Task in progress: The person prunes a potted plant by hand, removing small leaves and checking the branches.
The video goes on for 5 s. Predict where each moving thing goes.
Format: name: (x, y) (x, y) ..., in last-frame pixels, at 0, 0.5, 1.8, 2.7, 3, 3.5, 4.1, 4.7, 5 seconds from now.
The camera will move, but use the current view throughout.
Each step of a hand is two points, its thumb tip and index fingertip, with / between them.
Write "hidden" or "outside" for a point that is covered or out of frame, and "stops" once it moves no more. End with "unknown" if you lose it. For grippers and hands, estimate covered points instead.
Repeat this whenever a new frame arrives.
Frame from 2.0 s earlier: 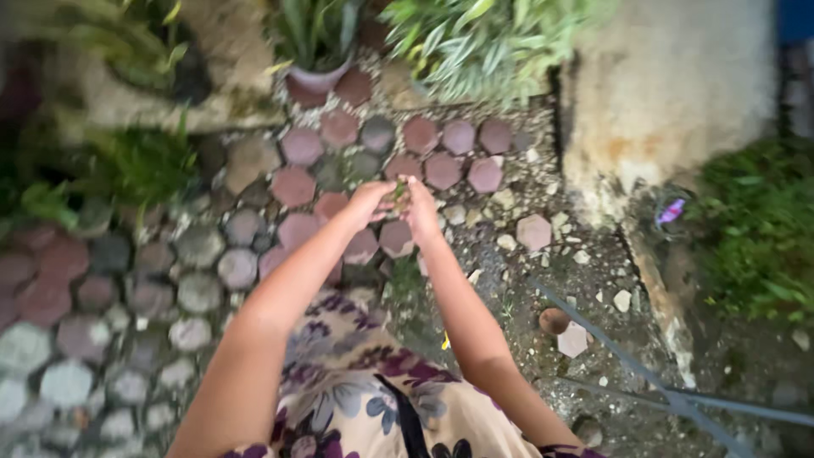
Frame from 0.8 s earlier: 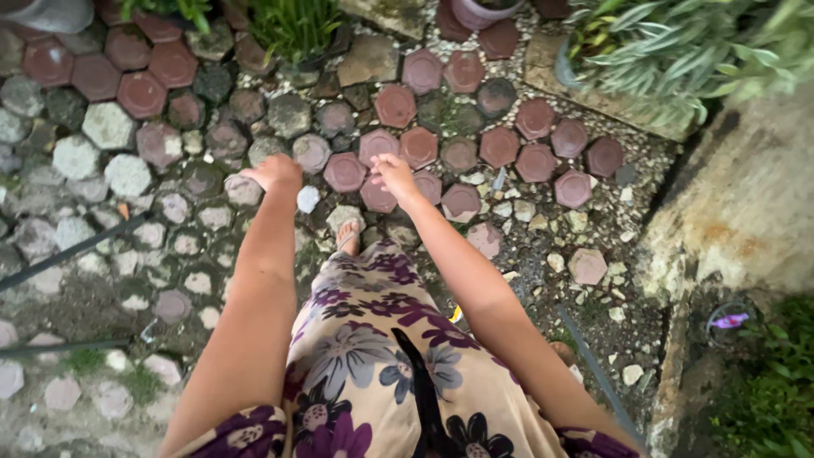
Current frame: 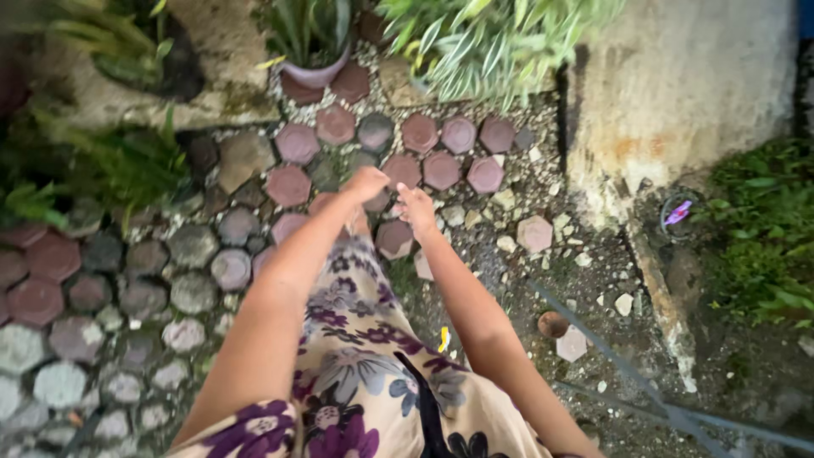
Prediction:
bunch of variegated leaves: hidden hidden hidden hidden hidden hidden hidden (408, 115) (429, 113)
left hand: (388, 180)/(385, 181) (411, 156)/(406, 168) (407, 135)/(409, 134) (408, 140)/(410, 144) (393, 138)/(396, 142) (391, 133)/(396, 137) (392, 138)/(396, 141) (407, 122)/(409, 136) (431, 119)/(433, 128)
right hand: (402, 187)/(404, 198) (434, 192)/(433, 176) (441, 104)/(443, 104) (410, 146)/(409, 142) (416, 124)/(414, 128) (411, 110)/(419, 105) (424, 108)/(427, 108) (410, 138)/(408, 137) (433, 126)/(437, 126)

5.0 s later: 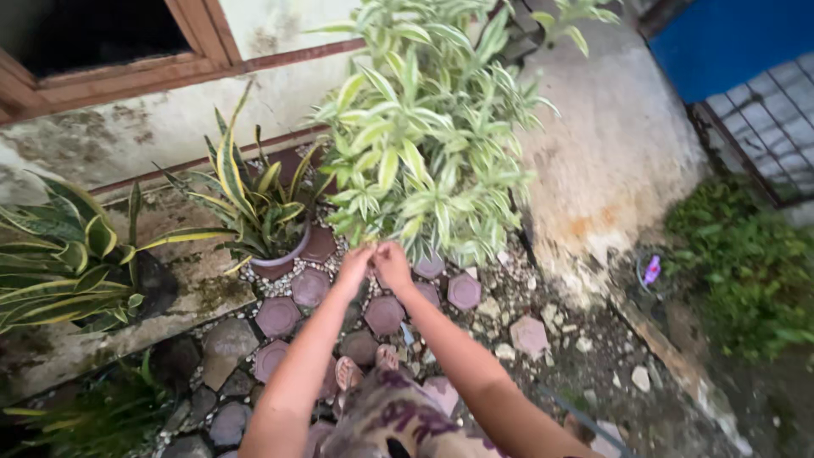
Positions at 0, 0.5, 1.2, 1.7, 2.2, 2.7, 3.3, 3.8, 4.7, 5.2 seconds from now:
bunch of variegated leaves: (369, 244) (412, 263) (505, 187) (467, 199) (445, 209) (444, 208) (448, 210) (458, 208) (504, 158) (535, 121)
left hand: (372, 249)/(377, 256) (415, 263)/(422, 263) (504, 186)/(513, 184) (465, 197)/(472, 193) (445, 210)/(450, 204) (444, 208)/(449, 202) (450, 209)/(455, 203) (457, 203)/(464, 201) (505, 157)/(511, 167) (537, 116)/(542, 130)
right hand: (376, 254)/(380, 253) (467, 266)/(464, 263) (533, 202)/(526, 196) (458, 195)/(457, 194) (448, 185)/(452, 178) (451, 173)/(446, 174) (449, 185)/(446, 185) (454, 216)/(448, 215) (524, 162)/(517, 156) (576, 84)/(571, 81)

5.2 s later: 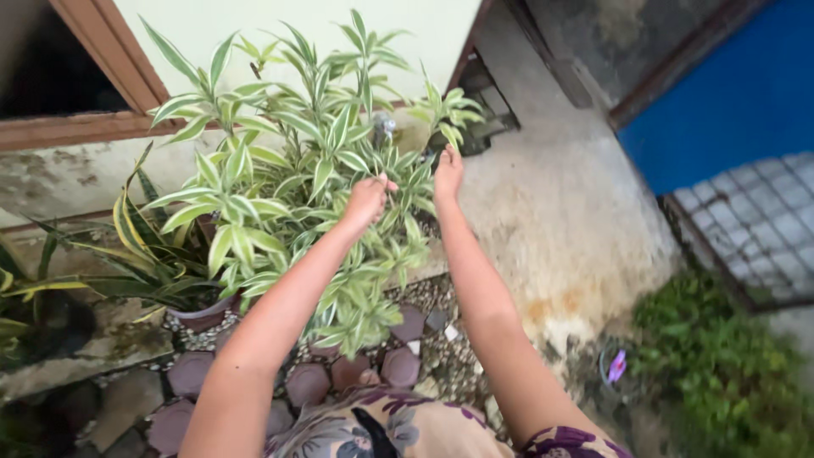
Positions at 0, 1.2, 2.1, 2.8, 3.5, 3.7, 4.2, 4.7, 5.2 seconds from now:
bunch of variegated leaves: (383, 182) hidden (363, 197) (363, 220) hidden hidden hidden hidden hidden
left hand: (383, 177)/(393, 191) (378, 198)/(367, 190) (366, 199)/(370, 204) (374, 224)/(370, 234) (320, 273)/(318, 276) (326, 266)/(325, 269) (333, 230)/(327, 234) (329, 231)/(329, 233) (338, 234)/(334, 231)
right hand: (446, 151)/(444, 148) (376, 189)/(372, 183) (376, 232)/(374, 222) (343, 281)/(338, 268) (386, 275)/(377, 270) (381, 247)/(376, 244) (362, 209)/(361, 206) (369, 220)/(367, 215) (371, 233)/(370, 226)

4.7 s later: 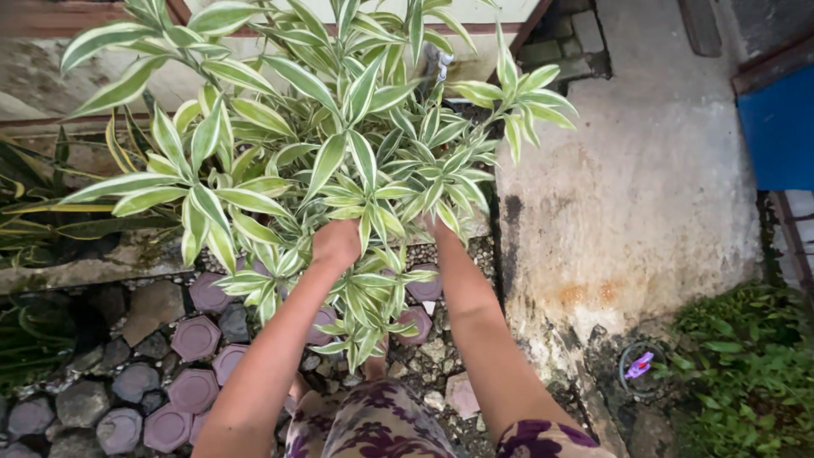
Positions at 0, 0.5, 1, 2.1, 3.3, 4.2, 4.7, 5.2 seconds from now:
bunch of variegated leaves: hidden hidden hidden (347, 255) hidden hidden (247, 185) (244, 231)
left hand: (359, 228)/(359, 227) (367, 235)/(365, 226) (360, 251)/(358, 241) (359, 264)/(361, 264) (153, 179)/(136, 159) (200, 170)/(196, 168) (264, 192)/(261, 182) (258, 223)/(268, 255)
right hand: (414, 197)/(414, 189) (413, 214)/(413, 204) (409, 239)/(408, 228) (366, 267)/(358, 252) (232, 151)/(230, 141) (320, 175)/(316, 175) (268, 201)/(265, 205) (426, 223)/(410, 221)

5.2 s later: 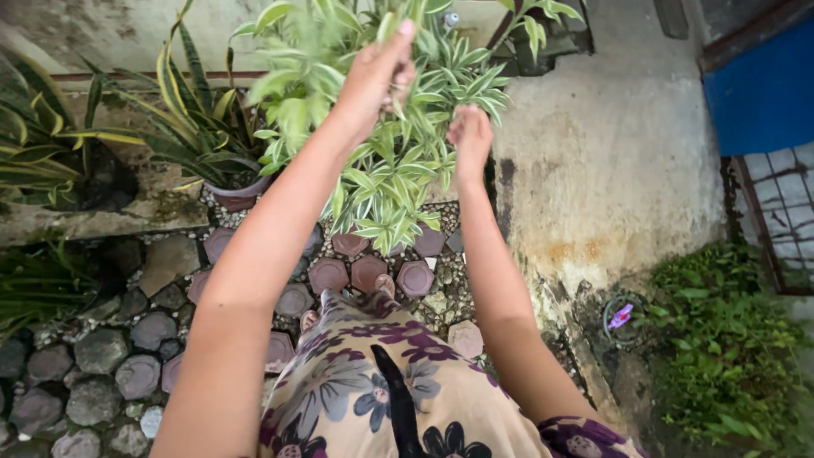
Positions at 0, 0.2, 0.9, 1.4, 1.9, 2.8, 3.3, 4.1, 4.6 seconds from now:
bunch of variegated leaves: (393, 41) (456, 34) hidden hidden hidden hidden hidden hidden hidden
left hand: (409, 28)/(401, 69) (466, 46)/(476, 64) (380, 193)/(370, 193) (367, 165)/(358, 165) (340, 206)/(335, 205) (397, 190)/(392, 189) (405, 176)/(402, 177) (379, 182)/(371, 182) (376, 202)/(368, 206)
right hand: (473, 111)/(458, 114) (489, 152)/(484, 154) (385, 212)/(381, 202) (357, 233)/(352, 223) (349, 232)/(345, 224) (369, 168)/(369, 174) (450, 193)/(457, 185) (415, 215)/(414, 213) (426, 213)/(422, 212)

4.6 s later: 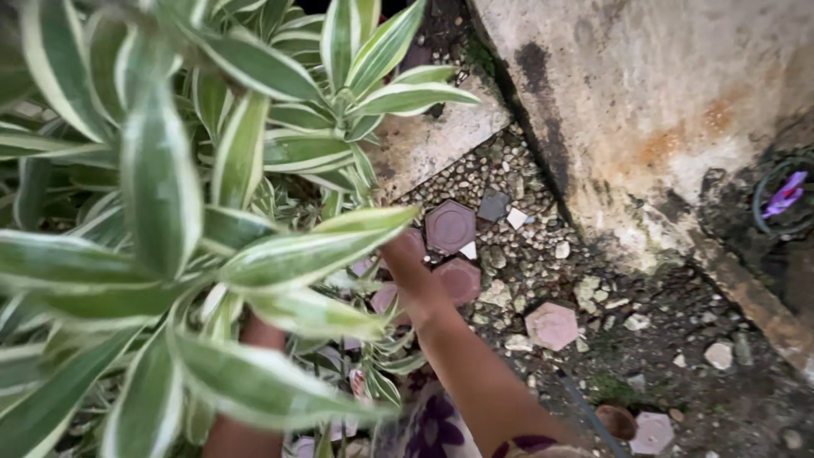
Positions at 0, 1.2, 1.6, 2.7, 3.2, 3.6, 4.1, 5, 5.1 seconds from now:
bunch of variegated leaves: hidden hidden (425, 264) hidden outside outside hidden hidden hidden
left hand: (294, 246)/(289, 251) (355, 230)/(346, 232) (430, 272)/(415, 263) unknown
right hand: (379, 228)/(376, 221) (415, 243)/(411, 236) (442, 306)/(437, 293) unknown

